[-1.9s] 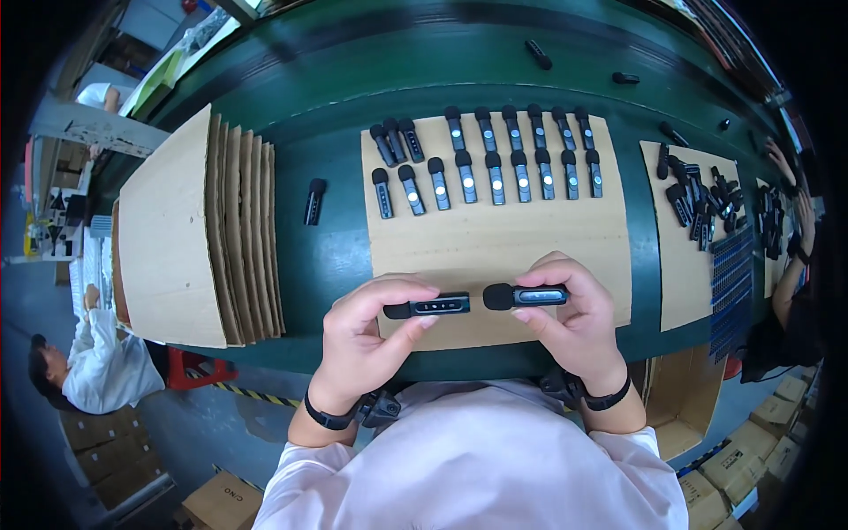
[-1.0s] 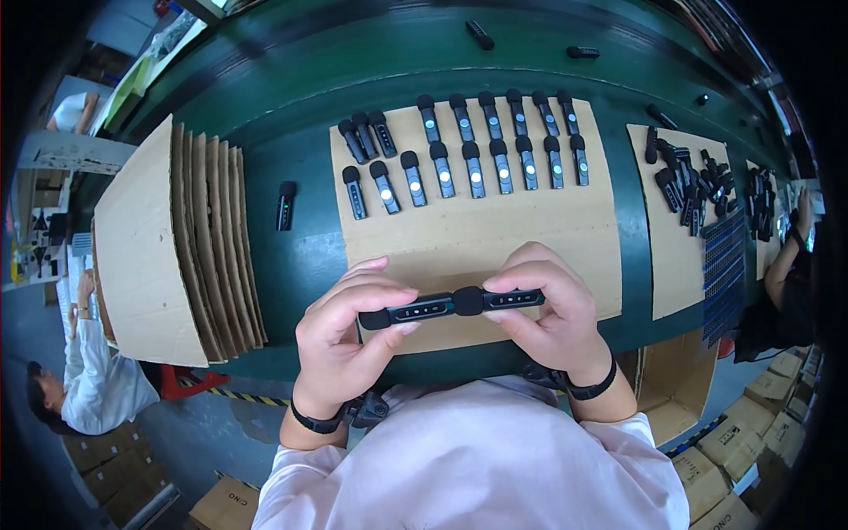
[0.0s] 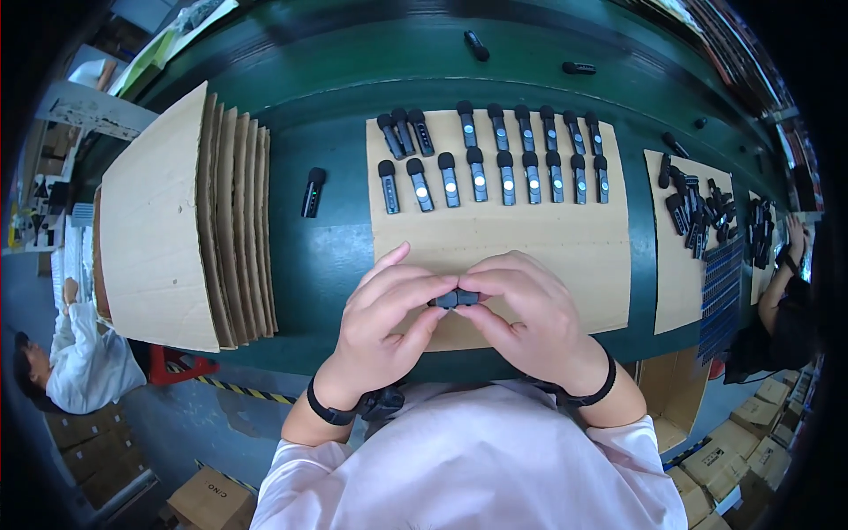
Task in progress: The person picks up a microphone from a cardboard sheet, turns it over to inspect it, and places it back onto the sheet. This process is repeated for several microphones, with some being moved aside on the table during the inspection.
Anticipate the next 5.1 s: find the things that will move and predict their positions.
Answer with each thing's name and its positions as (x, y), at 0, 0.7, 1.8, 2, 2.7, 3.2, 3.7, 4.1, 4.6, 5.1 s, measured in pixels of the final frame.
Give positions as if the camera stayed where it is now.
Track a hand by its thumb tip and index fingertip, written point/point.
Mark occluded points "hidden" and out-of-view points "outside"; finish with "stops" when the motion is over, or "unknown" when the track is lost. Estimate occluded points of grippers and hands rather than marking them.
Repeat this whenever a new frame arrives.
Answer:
black clip-on microphone: (444, 299) (405, 252) (400, 234) stops
black clip-on microphone: (468, 297) (433, 253) (429, 235) stops
black clip-on microphone: (476, 45) (476, 45) (476, 45) (395, 39) (388, 5) (428, 282) (441, 317) (435, 318) (434, 307) (459, 305)
black clip-on microphone: (579, 68) (579, 68) (518, 52) (499, 56) (508, 76) (546, 282) (531, 311) (526, 310) (519, 303) (501, 299)
left hand: (438, 308)/(441, 289) (405, 294)/(411, 275) (376, 53)/(371, 47) (387, 47)/(375, 46) (390, 17)/(383, 15) (429, 300)/(419, 263) (437, 329)/(432, 298) (433, 328)/(427, 303) (438, 318)/(438, 294) (445, 318)/(457, 294)
right hand: (469, 305)/(468, 282) (455, 292)/(441, 278) (524, 67)/(523, 54) (501, 59)/(498, 43) (503, 95)/(500, 74) (528, 301)/(532, 262) (512, 321)/(517, 291) (506, 324)/(509, 294) (510, 317)/(509, 285) (509, 310)/(496, 284)

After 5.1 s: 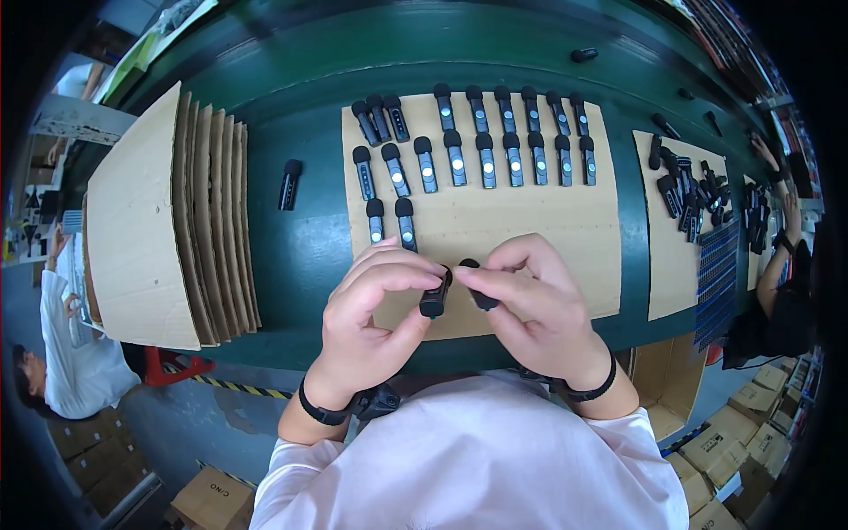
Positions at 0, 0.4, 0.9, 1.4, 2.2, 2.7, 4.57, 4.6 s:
black clip-on microphone: (435, 293) (445, 288) (439, 225) (436, 218) stops
black clip-on microphone: (478, 285) (467, 287) (471, 226) (468, 221) (464, 214) stops
black clip-on microphone: (583, 54) (583, 54) (583, 54) (583, 54) (583, 54) (463, 19) (486, 297) (483, 297)
left hand: (424, 307)/(433, 282) (437, 298)/(444, 274) (437, 271)/(445, 254) (436, 266)/(442, 248) (432, 347)/(465, 318) (432, 339)/(467, 316) (460, 310)/(458, 280) (461, 309)/(460, 278)
right hand: (491, 297)/(473, 269) (479, 293)/(466, 264) (490, 256)/(483, 239) (486, 260)/(475, 245) (529, 61)/(521, 38) (496, 39)/(496, 27) (483, 309)/(484, 280) (485, 310)/(483, 280)

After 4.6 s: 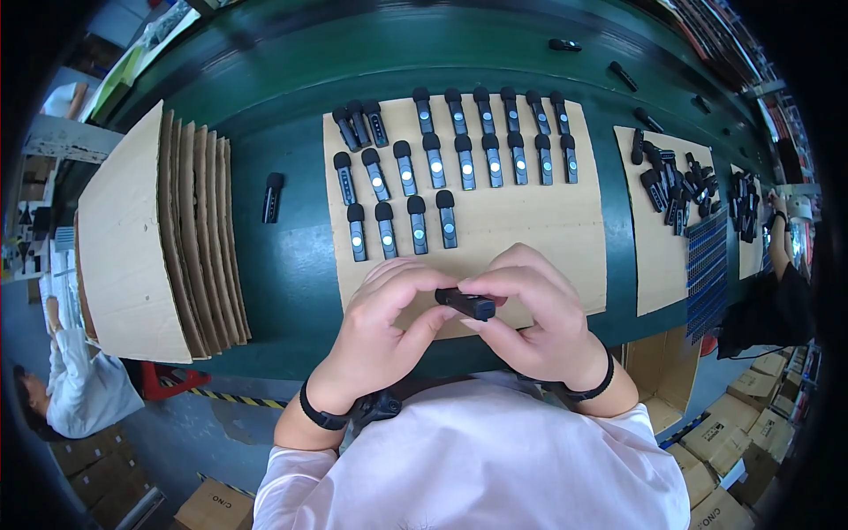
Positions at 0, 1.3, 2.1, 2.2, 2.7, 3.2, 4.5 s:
black clip-on microphone: (465, 303) (478, 217) stops
black clip-on microphone: (564, 45) (564, 45) (491, 33) (484, 51) (474, 288) (472, 331) (517, 219)
left hand: (448, 315)/(445, 283) (451, 323)/(452, 301) (452, 320)/(457, 300) (449, 318)/(453, 299) (457, 306)/(452, 269) (460, 331)/(456, 300) (466, 322)/(466, 299)
right hand: (471, 314)/(467, 285) (515, 194)/(514, 163) (506, 47)/(508, 37) (500, 71)/(503, 56) (489, 300)/(493, 273) (488, 332)/(497, 300) (530, 245)/(528, 224)

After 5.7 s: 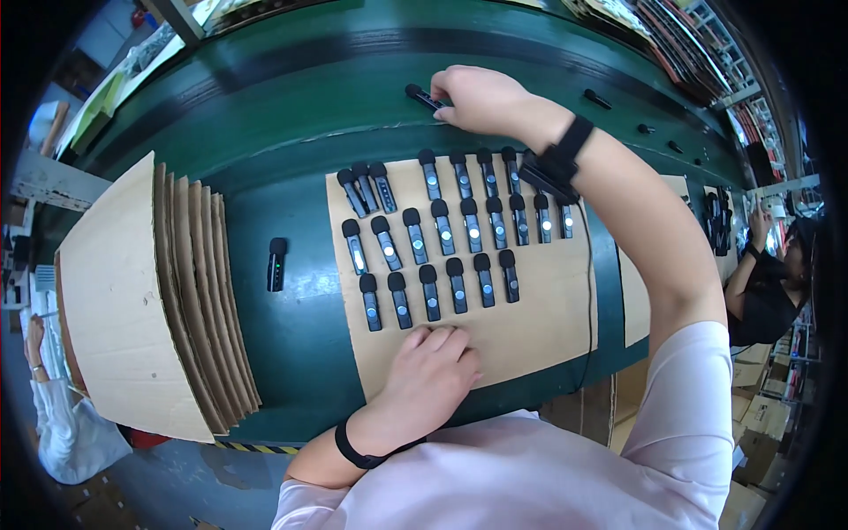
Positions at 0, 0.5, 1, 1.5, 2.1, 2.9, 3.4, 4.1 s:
black clip-on microphone: (425, 98) (429, 141) (524, 383) (536, 415) (520, 399) (539, 359) (539, 298) (533, 272)
left hand: (471, 378)/(473, 363) (474, 375)/(471, 362) (486, 376)/(484, 349) (495, 398)/(505, 381) (490, 391)/(496, 379) (490, 373)/(492, 347) (480, 381)/(483, 363) (477, 383)/(478, 357)
right hand: (440, 112)/(441, 98) (442, 153)/(438, 136) (517, 376)/(520, 348) (517, 400)/(526, 373) (511, 376)/(508, 358) (519, 354)/(532, 331) (541, 322)/(542, 312) (578, 240)/(579, 221)

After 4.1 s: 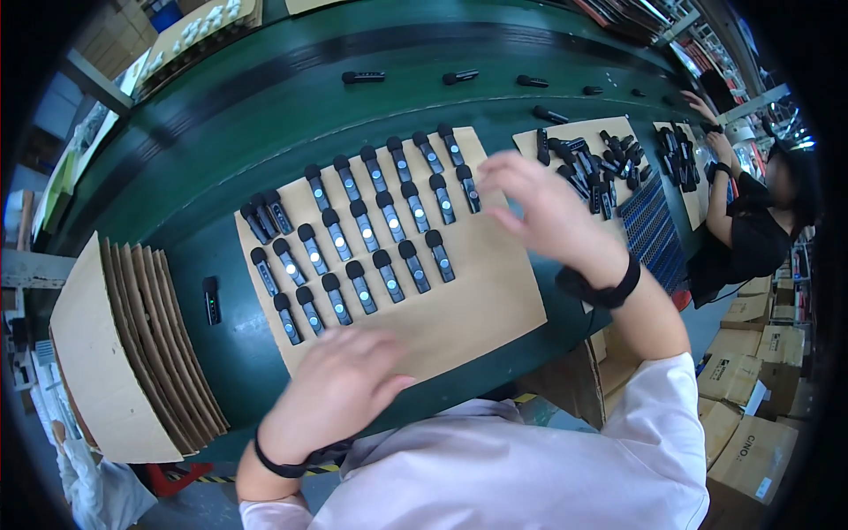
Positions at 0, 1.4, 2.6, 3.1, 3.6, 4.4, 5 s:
black clip-on microphone: (363, 77) (329, 88) (378, 476) (366, 456) (378, 425) (311, 388) (313, 361)
black clip-on microphone: (460, 77) (470, 130) (461, 464) (445, 447) (415, 418) (339, 384) (337, 353)
left hand: (400, 380)/(395, 353) (326, 96)/(325, 86) (380, 457)/(367, 444) (379, 441)/(368, 429) (377, 419)/(372, 408) (329, 400)/(321, 394) (330, 392)/(330, 380)
right hand: (494, 211)/(487, 190) (463, 158)/(468, 126) (454, 438)/(455, 423) (446, 429)/(448, 411) (432, 402)/(417, 395) (367, 389)/(357, 379) (369, 384)/(349, 373)

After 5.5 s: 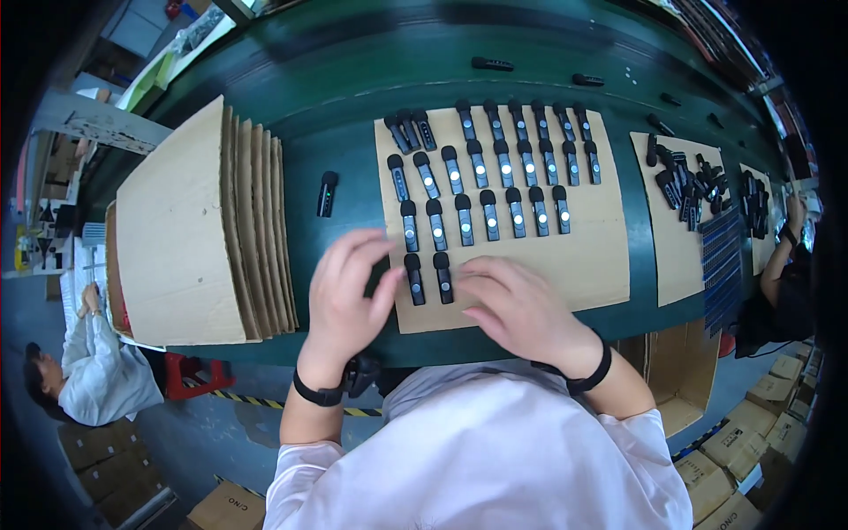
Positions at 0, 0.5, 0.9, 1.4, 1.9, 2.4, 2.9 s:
black clip-on microphone: (492, 64) (492, 64) (492, 64) (437, 49) (463, 189) (503, 221) (562, 225)
black clip-on microphone: (587, 79) (587, 79) (543, 68) (451, 57) (561, 209) (578, 243) (595, 261)
left hand: (397, 269)/(391, 245) (360, 154)/(354, 139) (326, 191)/(322, 176) (344, 189)/(340, 170) (449, 231)/(444, 191) (469, 255)/(474, 224) (485, 259)/(482, 220)
right hand: (476, 309)/(465, 285) (597, 132)/(594, 119) (552, 76)/(540, 63) (452, 75)/(448, 62) (493, 232)/(490, 197) (503, 260)/(502, 220) (530, 265)/(532, 228)

